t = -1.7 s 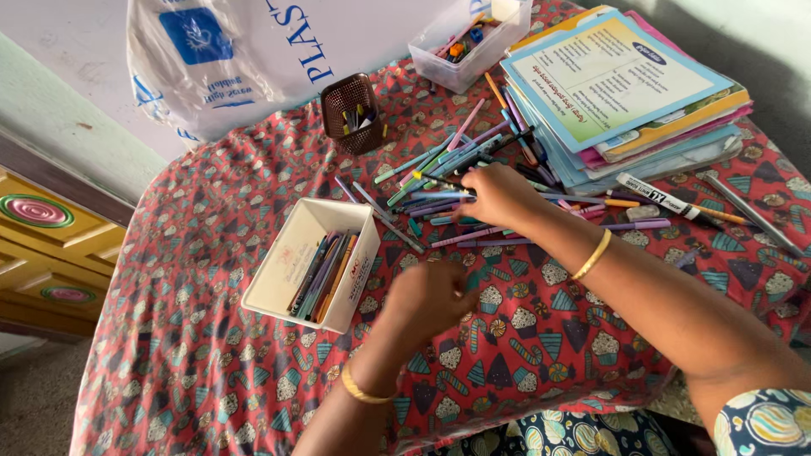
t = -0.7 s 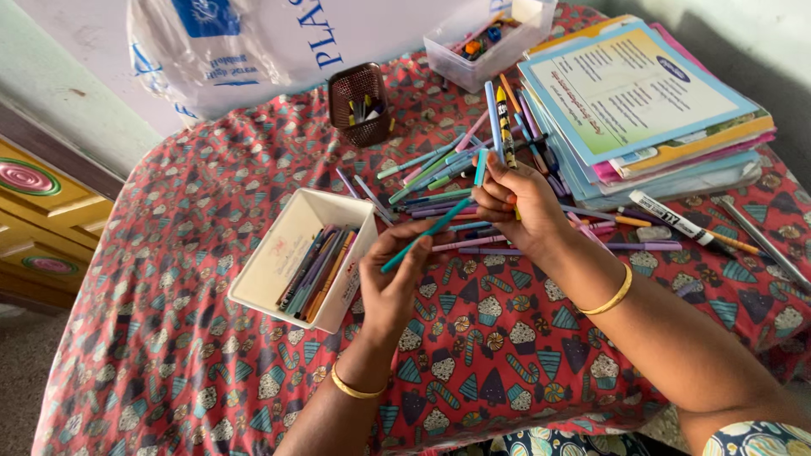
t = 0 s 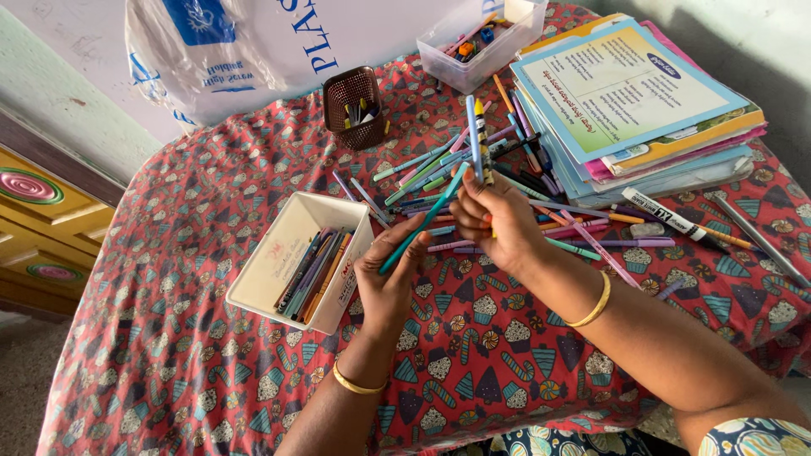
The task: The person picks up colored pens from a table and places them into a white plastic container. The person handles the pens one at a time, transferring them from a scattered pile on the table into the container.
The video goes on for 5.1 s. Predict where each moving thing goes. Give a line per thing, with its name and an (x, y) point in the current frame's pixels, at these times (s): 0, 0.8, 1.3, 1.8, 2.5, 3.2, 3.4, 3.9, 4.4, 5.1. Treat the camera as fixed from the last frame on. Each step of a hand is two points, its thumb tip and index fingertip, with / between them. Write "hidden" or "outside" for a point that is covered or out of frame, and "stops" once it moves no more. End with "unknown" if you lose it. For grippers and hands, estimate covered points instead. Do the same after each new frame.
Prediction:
black pen with yellow tip: (484, 146) (405, 236) (484, 139) (461, 149) (463, 150) (352, 208) (346, 220) (335, 246) (326, 267) (326, 267)
periwinkle blue pen: (474, 137) (383, 239) (460, 138) (441, 164) (328, 177) (321, 252) (319, 271) stops
light pink pen: (454, 244) (454, 244) (454, 244) (454, 244) (454, 244) (454, 244) (454, 244) (454, 244) (431, 227) (384, 193)
teal pen cap: (412, 227) (412, 227) (412, 227) (412, 227) (412, 227) (412, 227) (412, 227) (412, 227) (412, 227) (436, 213)
left hand: (417, 238)/(422, 220) (390, 240)/(413, 249) (273, 216)/(304, 213) (354, 238)/(331, 243) (309, 215)/(308, 218) (340, 222)/(354, 218) (310, 258)/(304, 254) (398, 230)/(401, 217) (445, 260)/(446, 256) (385, 206)/(380, 193)
right hand: (473, 169)/(471, 188) (413, 263)/(401, 242) (467, 173)/(464, 178) (470, 176)/(452, 196) (472, 176)/(457, 200) (430, 234)/(443, 216) (449, 202)/(461, 179) (475, 234)/(468, 206) (490, 206)/(481, 202) (434, 234)/(411, 230)

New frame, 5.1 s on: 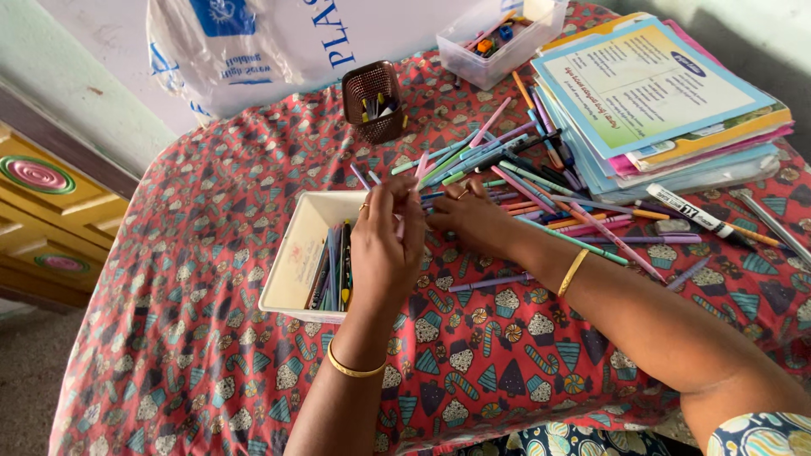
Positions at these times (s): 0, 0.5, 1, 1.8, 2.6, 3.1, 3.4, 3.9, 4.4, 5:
light pink pen: (416, 184) (411, 196) (424, 203) (451, 234) (439, 228) (443, 234) (440, 233) (437, 254) (381, 267) (367, 255)
teal pen cap: (460, 207) (480, 196) (477, 229) (469, 271) (466, 265) (466, 268) (469, 266) (472, 268) (431, 226) (378, 234)
left hand: (418, 196)/(412, 183) (414, 191)/(412, 192) (426, 194)/(424, 198) (451, 225)/(448, 228) (440, 220)/(437, 226) (436, 227)/(445, 231) (430, 229)/(441, 230) (423, 255)/(439, 252) (367, 274)/(383, 271) (368, 267)/(353, 265)
right hand: (454, 229)/(431, 225) (481, 186)/(478, 188) (468, 227)/(470, 220) (481, 272)/(470, 268) (476, 259)/(453, 259) (477, 255)/(459, 261) (477, 260)/(462, 262) (481, 267)/(468, 264) (477, 219)/(470, 224) (495, 215)/(496, 199)

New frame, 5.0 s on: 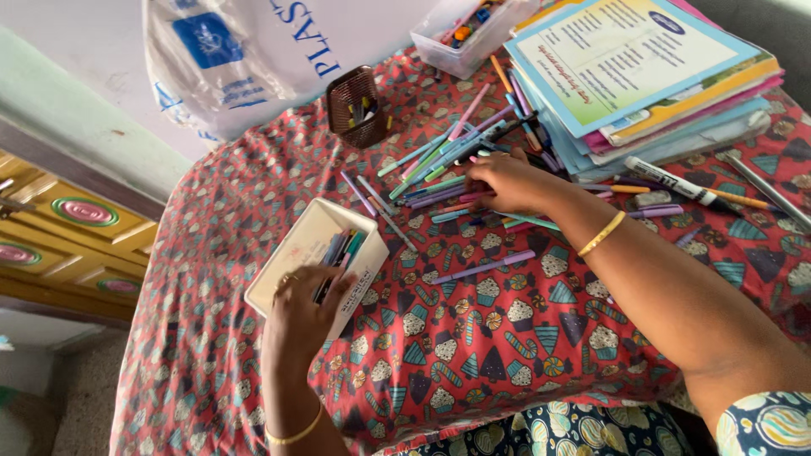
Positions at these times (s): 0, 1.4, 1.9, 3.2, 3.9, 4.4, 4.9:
sky blue pen: (456, 214) (428, 188) (434, 199) (339, 253) (334, 252) hidden hidden
white marker with black cap: (678, 185) (678, 185) (678, 185) (678, 185) (678, 185) (678, 185) (628, 198)
long pink patterned pen: (592, 212) (592, 212) (592, 212) (592, 212) (592, 212) (592, 212) (595, 228)
left hand: (344, 274)/(334, 272) (349, 214)/(337, 199) (281, 219)/(270, 198) (325, 237)/(327, 231) (618, 278)/(619, 250) (595, 275)/(607, 244) (554, 231)/(564, 202)
right hand: (474, 208)/(474, 192) (447, 206)/(442, 202) (433, 208)/(424, 214) (454, 158)/(453, 156) outside/(655, 27) (666, 105)/(691, 94) (623, 221)/(648, 184)

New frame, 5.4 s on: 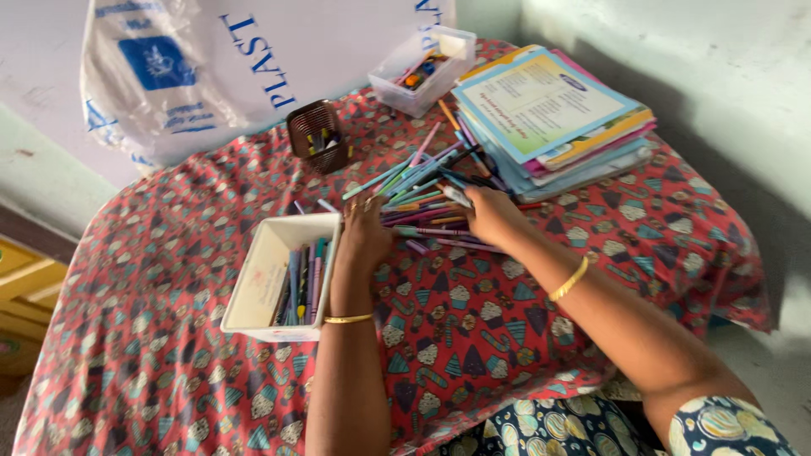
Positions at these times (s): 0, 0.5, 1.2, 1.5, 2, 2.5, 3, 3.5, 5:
white plastic container: (284, 276) (284, 276) (284, 276) (294, 265) (309, 250) stops
white marker with black cap: (456, 196) (411, 172) (331, 238) (295, 268) stops
clear pen with purple cap: hidden hidden hidden hidden hidden hidden (397, 190) (368, 207) (369, 208)
left hand: (393, 225)/(382, 200) (406, 194)/(386, 177) (270, 269)/(261, 263) (328, 306)/(314, 300) (392, 243)/(387, 228) (399, 264)/(399, 262) (423, 261)/(412, 254) (315, 204)/(315, 200) (332, 207)/(344, 198)
right hand: (470, 213)/(468, 201) (414, 156)/(397, 156) (404, 236)/(406, 206) (415, 254)/(408, 213) (421, 223)/(418, 214) (421, 240)/(421, 236) (416, 206)/(420, 203) (409, 216)/(408, 217) (421, 219)/(397, 219)

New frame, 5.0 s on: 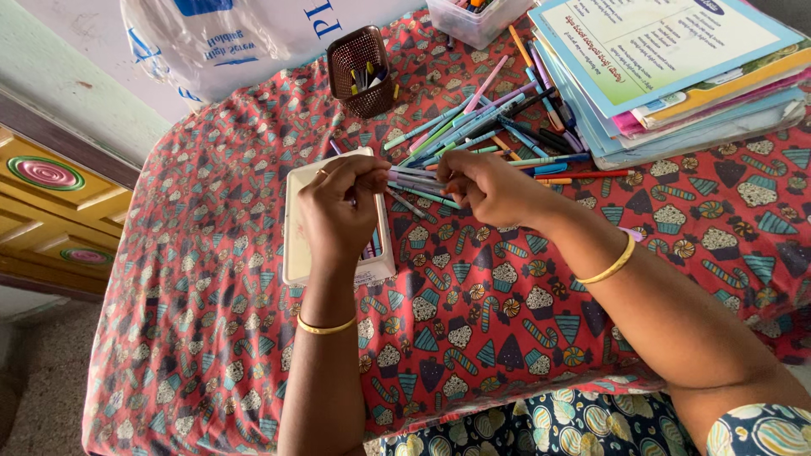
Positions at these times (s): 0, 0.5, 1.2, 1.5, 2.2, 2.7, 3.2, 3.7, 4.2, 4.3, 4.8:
long pink patterned pen: (545, 221) (545, 221) (545, 221) (545, 221) (545, 221) (498, 170) (462, 132) (338, 213) (319, 222) stops
clear pen with purple cap: (412, 171) (353, 164) hidden hidden hidden hidden hidden hidden hidden hidden hidden
clear pen with peach cap: hidden hidden hidden (388, 130) (341, 213) (356, 226) (356, 226) hidden hidden hidden hidden
left hand: (367, 170)/(381, 160) (361, 162)/(332, 135) (340, 180)/(312, 150) (375, 169)/(364, 157) (353, 223)/(334, 227) (348, 184)/(341, 184) (453, 193)/(448, 183) (346, 213)/(326, 220) (419, 183)/(415, 159) (410, 163)/(406, 148) (379, 63)/(356, 53)
right hand: (475, 186)/(445, 185) (422, 187)/(415, 187) (430, 198)/(433, 190) (447, 174)/(453, 176) (496, 214)/(504, 180) (478, 196)/(478, 188) (480, 131)/(469, 125) (517, 207)/(523, 187) (445, 172)/(432, 155) (450, 163)/(439, 139) (523, 91)/(527, 79)

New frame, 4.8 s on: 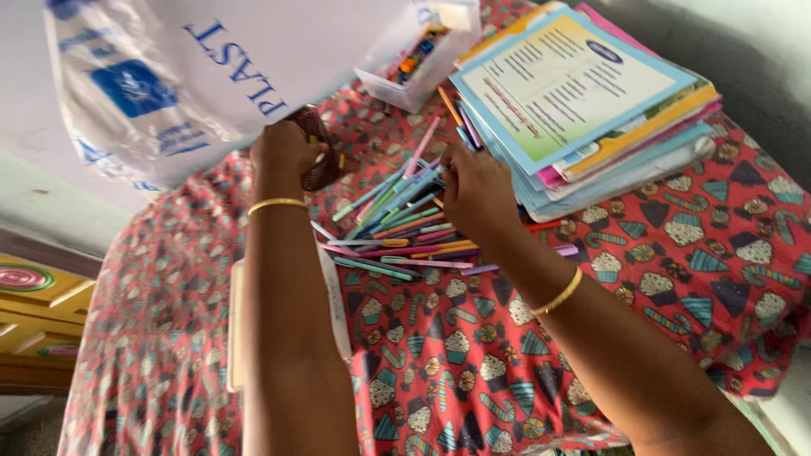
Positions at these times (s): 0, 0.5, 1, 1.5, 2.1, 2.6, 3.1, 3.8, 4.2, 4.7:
brown mesh basket: (317, 149) (334, 171) (299, 173) stops
clear plastic box: (417, 54) (417, 54) (417, 54) (417, 54) (417, 54) (370, 106) (368, 143) stops
dark blue pen: hidden hidden hidden hidden hidden hidden hidden hidden (416, 224) (290, 269)
left hand: (319, 149)/(297, 142) (330, 147)/(322, 139) (358, 141)/(350, 143) (362, 61)/(347, 58) (390, 43)/(372, 39) (403, 132)/(391, 113) (322, 197)/(314, 194) (284, 248)/(279, 251) (378, 260)/(363, 242) (311, 297)/(292, 318)
right hand: (447, 171)/(448, 162) (471, 146)/(474, 143) (494, 128)/(496, 122) (487, 206)/(483, 199) (486, 243)/(484, 238) (484, 224)/(485, 223) (470, 209)/(484, 185) (475, 206)/(474, 196) (424, 230)/(420, 232) (445, 244)/(456, 221)

